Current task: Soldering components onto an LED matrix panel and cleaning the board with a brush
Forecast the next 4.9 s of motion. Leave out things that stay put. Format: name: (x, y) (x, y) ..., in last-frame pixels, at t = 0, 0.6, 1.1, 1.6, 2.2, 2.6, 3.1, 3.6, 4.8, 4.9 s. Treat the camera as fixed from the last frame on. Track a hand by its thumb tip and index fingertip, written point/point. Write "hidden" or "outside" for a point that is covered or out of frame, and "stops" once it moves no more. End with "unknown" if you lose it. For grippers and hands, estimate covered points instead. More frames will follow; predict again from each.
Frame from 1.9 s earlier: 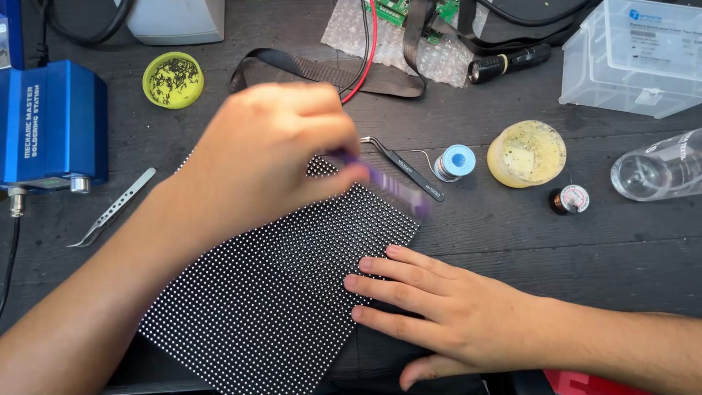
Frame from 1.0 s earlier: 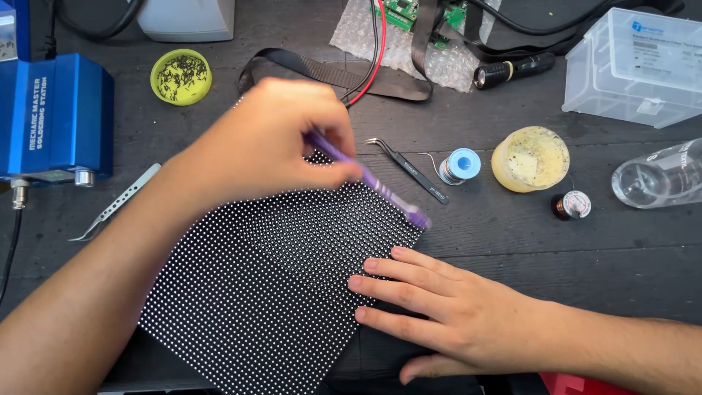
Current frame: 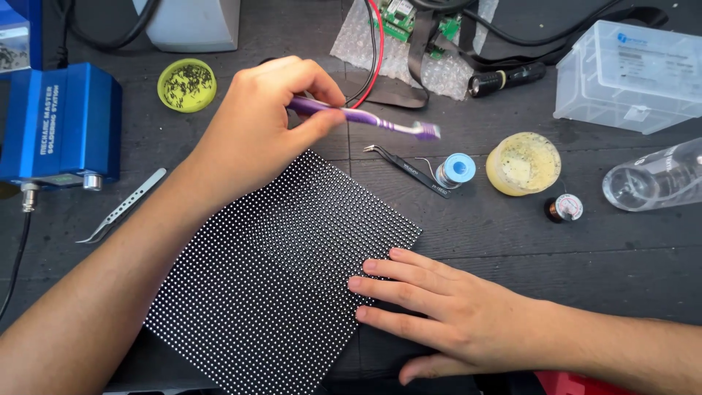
purple and white toothbrush: (360, 116) (410, 123) (422, 123) stops
black curved tweezers: (409, 169) (409, 169) (423, 181) (405, 144) (359, 216) (412, 273) (418, 264) (412, 266) (433, 257) (416, 249)
round tub of yellow flux paste: (523, 165) (523, 165) (527, 166) (531, 168) (465, 222) (464, 213) (456, 208) (458, 216) (455, 230) (456, 230)
left hand: (341, 114)/(336, 111) (385, 133)/(404, 116) (393, 166)/(402, 164) (388, 165)/(431, 128) (389, 211)/(416, 192) (439, 256)/(454, 233) (427, 244)/(443, 238) (427, 243)/(437, 238) (449, 262)/(449, 233) (437, 253)/(435, 233)
right hand: (395, 381)/(359, 315) (479, 226)/(481, 193) (472, 199)/(483, 174) (504, 195)/(534, 128) (437, 272)/(486, 173) (442, 253)/(481, 184) (439, 247)/(471, 192) (437, 256)/(471, 190) (477, 228)/(485, 227) (503, 208)/(501, 221)

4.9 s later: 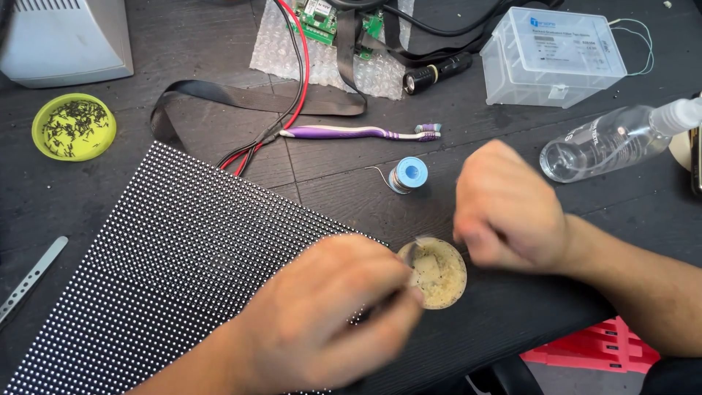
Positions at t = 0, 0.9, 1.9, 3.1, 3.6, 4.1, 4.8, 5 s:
black curved tweezers: (388, 292) (388, 288) (407, 312) (411, 300) (410, 300) (389, 290) (331, 244) (343, 256)
round tub of yellow flux paste: (431, 273) (431, 273) (430, 247) (427, 255) (426, 254) (428, 254) (436, 286) (436, 286)
left hand: (416, 303)/(409, 283) (397, 291)/(414, 274) (424, 307)/(419, 314) (420, 296)/(425, 300) (415, 298)/(423, 298) (408, 284)/(413, 281) (364, 242)/(356, 243) (371, 250)/(365, 248)
right hand: (471, 232)/(467, 239) (458, 328)/(421, 233) (422, 286)/(431, 232) (426, 292)/(428, 240) (422, 294)/(428, 237) (412, 297)/(428, 227) (449, 332)/(417, 261) (459, 336)/(421, 255)

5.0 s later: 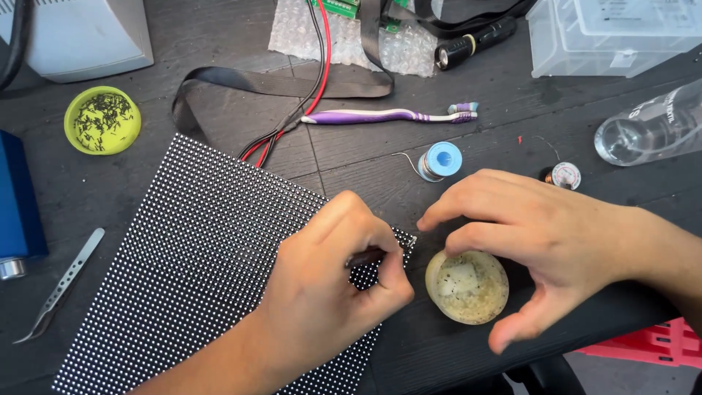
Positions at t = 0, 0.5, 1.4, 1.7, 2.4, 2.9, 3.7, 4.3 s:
black curved tweezers: (364, 258) (372, 255) (366, 262) (362, 262) (376, 261) (377, 260) (378, 261) (381, 269)
round tub of yellow flux paste: (466, 285) (466, 285) (466, 285) (466, 285) (466, 285) (466, 285) (474, 272) (472, 271)
left hand: (395, 251)/(389, 251) (398, 251)/(396, 248) (387, 257)/(389, 255) (386, 257)/(383, 258) (407, 252)/(401, 247) (407, 254)/(402, 245) (407, 252)/(400, 251) (413, 257)/(408, 253)
right hand: (494, 349)/(451, 255) (514, 379)/(460, 253) (521, 383)/(461, 259) (529, 374)/(467, 253) (517, 369)/(470, 252) (495, 363)/(464, 254) (471, 310)/(453, 242) (468, 309)/(450, 241)

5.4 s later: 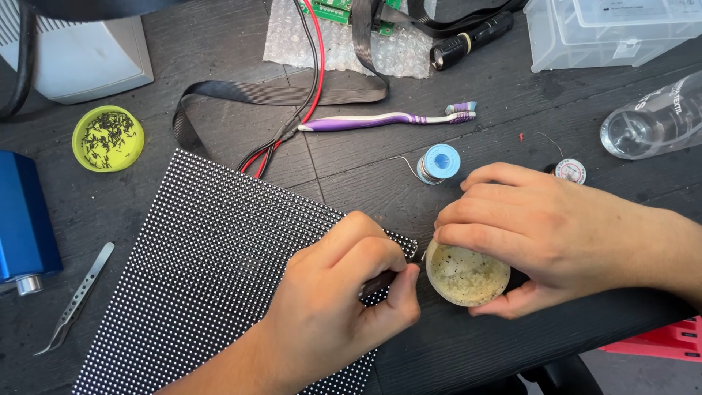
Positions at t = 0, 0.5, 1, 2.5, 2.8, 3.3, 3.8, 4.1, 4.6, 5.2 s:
black curved tweezers: (377, 284) (425, 312) (424, 318) (402, 315) (382, 314) (382, 303) (380, 298) (379, 296) (376, 293) (364, 292)
round tub of yellow flux paste: (467, 269) (463, 254) (460, 254) (468, 254) (479, 263) (479, 252) (481, 238) (481, 226) stops
left hand: (409, 267)/(400, 267) (444, 298)/(446, 299) (435, 302)/(441, 303) (436, 295)/(433, 295) (421, 282)/(400, 301) (419, 268)/(397, 285) (418, 263)/(397, 281) (416, 262)/(396, 281) (412, 262)/(392, 281) (398, 263)/(382, 285)
right hand: (465, 307)/(442, 238) (461, 277)/(434, 242) (456, 279)/(431, 239) (458, 284)/(443, 231) (472, 299)/(455, 234) (482, 280)/(452, 248) (464, 281)/(461, 261) (466, 272)/(470, 261) (461, 281)/(461, 263) (467, 292)/(477, 263)

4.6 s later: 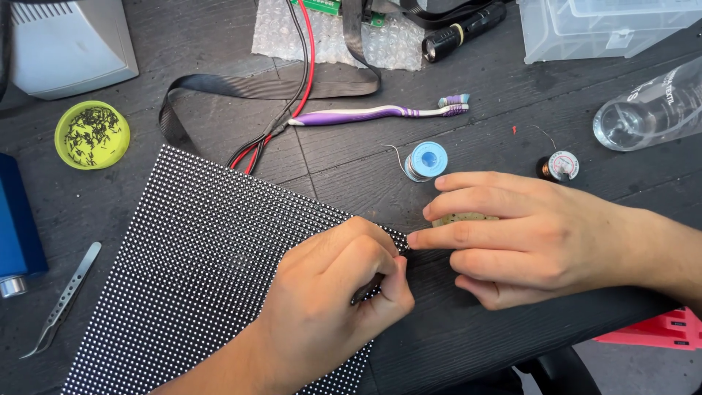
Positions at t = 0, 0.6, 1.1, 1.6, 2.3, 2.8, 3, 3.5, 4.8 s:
black curved tweezers: (366, 290) (353, 286) (360, 285) (368, 289) (369, 289) (366, 282) (359, 289) (334, 269) (377, 187)
blue spool of solder wire: (426, 162) (426, 162) (426, 162) (426, 162) (426, 162) (426, 162) (426, 162) (426, 162) (496, 274)
left hand: (403, 256)/(382, 276) (389, 259)/(372, 281) (394, 257)/(379, 280) (403, 261)/(387, 278) (399, 258)/(388, 276) (398, 258)/(388, 272) (395, 264)/(379, 284) (377, 250)/(358, 269) (352, 258)/(364, 263)
right hand: (454, 276)/(453, 257) (459, 287)/(470, 257) (455, 287)/(462, 256) (458, 286)/(464, 255) (454, 288)/(462, 256) (452, 294)/(462, 263) (453, 295)/(459, 260) (456, 298)/(480, 250) (487, 267)/(486, 227)

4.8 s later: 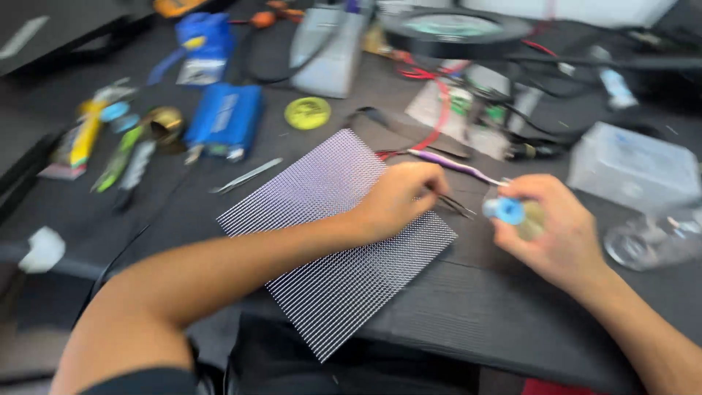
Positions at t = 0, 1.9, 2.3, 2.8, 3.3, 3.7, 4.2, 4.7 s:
blue spool of solder wire: (505, 211) (519, 203) (509, 212) (492, 226) (489, 225) (494, 220) (506, 204) (505, 206)
blue and yellow soldering iron: (186, 48) (54, 148) (59, 152) outside (371, 140) (395, 157) (405, 161) (411, 162)
left hand: (433, 197)/(441, 195) (32, 139)/(64, 144) (47, 149)/(82, 149) outside/(4, 128) (354, 127)/(359, 119) (393, 154)/(387, 153) (391, 169)/(387, 167) (395, 172)/(393, 167)
right hand: (501, 224)/(507, 192) (504, 215)/(514, 183) (494, 220)/(504, 192) (476, 232)/(484, 204) (472, 235)/(479, 218) (481, 245)/(481, 226) (491, 231)/(478, 219) (493, 229)/(480, 224)

